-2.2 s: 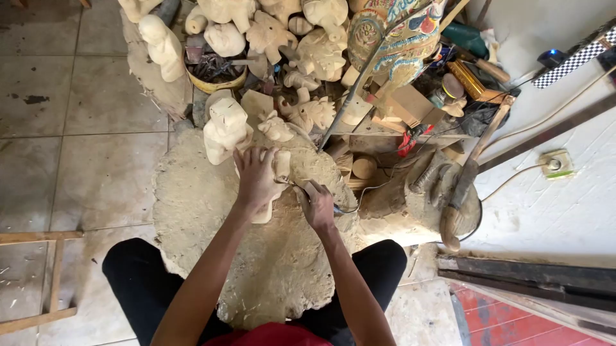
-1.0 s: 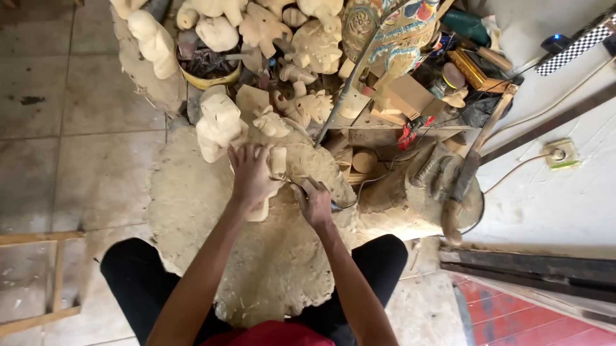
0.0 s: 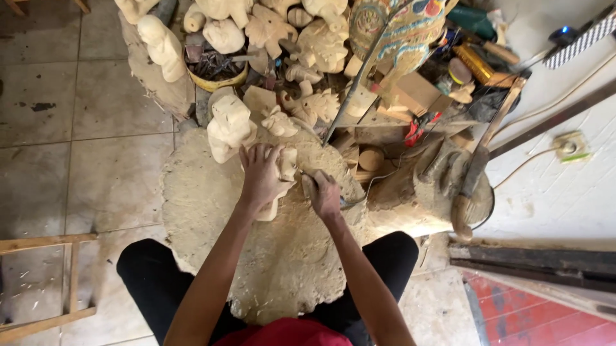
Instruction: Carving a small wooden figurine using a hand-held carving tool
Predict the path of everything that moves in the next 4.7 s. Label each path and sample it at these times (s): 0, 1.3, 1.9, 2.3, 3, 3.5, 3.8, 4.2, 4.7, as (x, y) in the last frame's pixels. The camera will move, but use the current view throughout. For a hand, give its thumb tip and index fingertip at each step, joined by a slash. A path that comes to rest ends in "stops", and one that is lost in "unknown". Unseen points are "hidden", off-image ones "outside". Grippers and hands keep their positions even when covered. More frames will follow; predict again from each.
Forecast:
right hand: (300, 175)/(307, 181) (303, 164)/(305, 162) (299, 168)/(300, 168) (299, 167)/(302, 167) (297, 172)/(300, 169) (298, 173)/(302, 172) (299, 175)/(301, 172) (309, 166)/(307, 163) (299, 176)/(300, 167)

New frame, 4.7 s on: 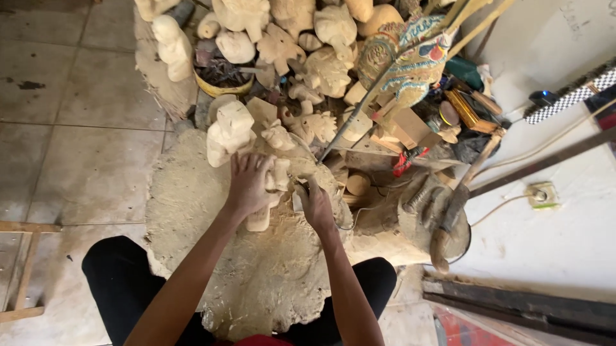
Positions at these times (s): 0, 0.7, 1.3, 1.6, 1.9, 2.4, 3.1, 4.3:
right hand: (295, 188)/(297, 179) (296, 191)/(298, 186) (295, 189)/(296, 187) (298, 192)/(298, 189) (297, 192)/(298, 190) (295, 192)/(298, 191) (293, 194)/(297, 193) (303, 191)/(305, 185)

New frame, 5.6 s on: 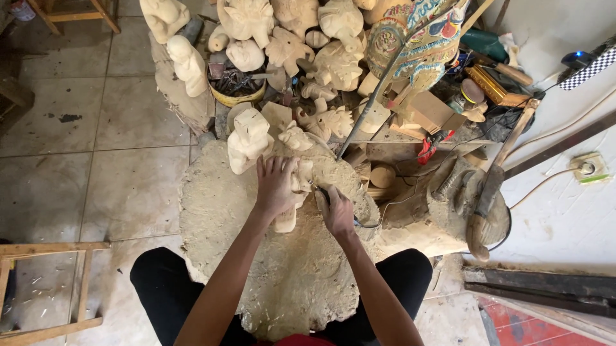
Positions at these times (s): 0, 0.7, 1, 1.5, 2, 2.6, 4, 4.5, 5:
left hand: (300, 195)/(296, 159) (300, 196)/(296, 160) (304, 197)/(297, 159) (304, 205)/(303, 168) stops
right hand: (314, 194)/(318, 189) (313, 195)/(317, 191) (315, 191)/(318, 188) (321, 186)/(323, 183) (319, 186)/(321, 181) (322, 185)/(323, 177) (320, 187)/(322, 178) (318, 187)/(319, 178) (319, 181)/(323, 177)

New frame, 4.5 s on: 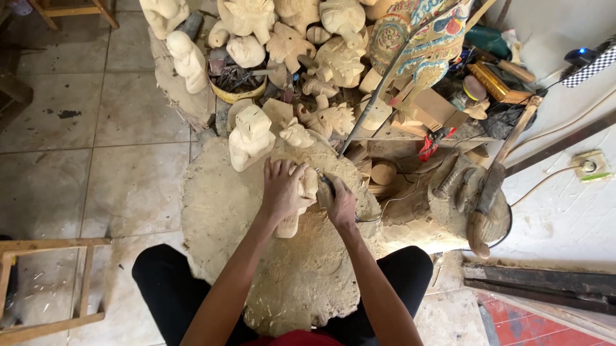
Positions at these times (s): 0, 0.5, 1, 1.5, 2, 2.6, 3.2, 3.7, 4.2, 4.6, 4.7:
corded rotary carving tool: (336, 193) (338, 191) (339, 192) (335, 191) (337, 192) (334, 192) (342, 188) (344, 183) stops

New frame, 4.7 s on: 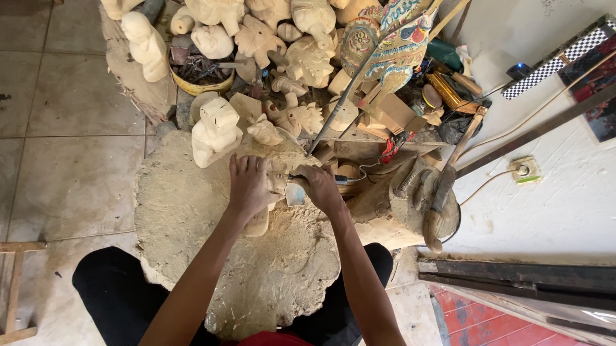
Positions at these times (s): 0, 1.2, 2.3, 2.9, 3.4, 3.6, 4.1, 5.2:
corded rotary carving tool: (313, 179) (312, 183) (306, 190) (304, 196) (304, 197) (307, 191) (306, 183) (307, 185)
left hand: (275, 196)/(267, 161) (275, 195)/(266, 161) (265, 189)/(264, 154) (268, 190)/(265, 155) (269, 191)/(267, 157) (269, 190)/(267, 156) (272, 191)/(268, 155) (274, 193)/(271, 158)
right hand: (291, 181)/(293, 173) (291, 183)/(293, 175) (288, 183)/(292, 182) (287, 188)/(290, 188) (286, 194)/(288, 197) (286, 183)/(288, 184) stops

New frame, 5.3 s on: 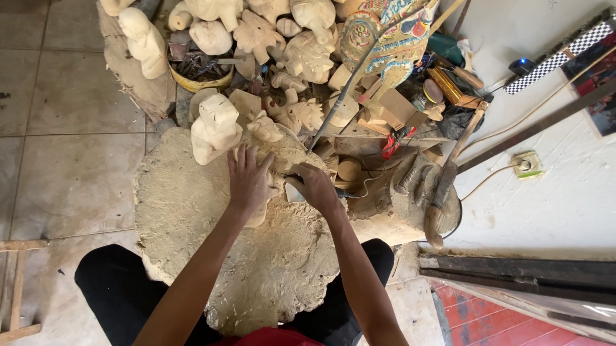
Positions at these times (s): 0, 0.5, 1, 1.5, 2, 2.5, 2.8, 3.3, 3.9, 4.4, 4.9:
corded rotary carving tool: (308, 183) (308, 187) (300, 195) (300, 198) (299, 199) (298, 200) (301, 196) (301, 196) (302, 195) (304, 192) (306, 190)
left hand: (274, 190)/(272, 155) (274, 192)/(270, 155) (274, 192)/(259, 151) (273, 193)/(258, 152) (273, 195)/(259, 153) (272, 195)/(260, 153) (271, 195)/(260, 153) (271, 194)/(258, 152) (271, 194)/(256, 150) (268, 197)/(268, 155) (267, 198)/(268, 155)

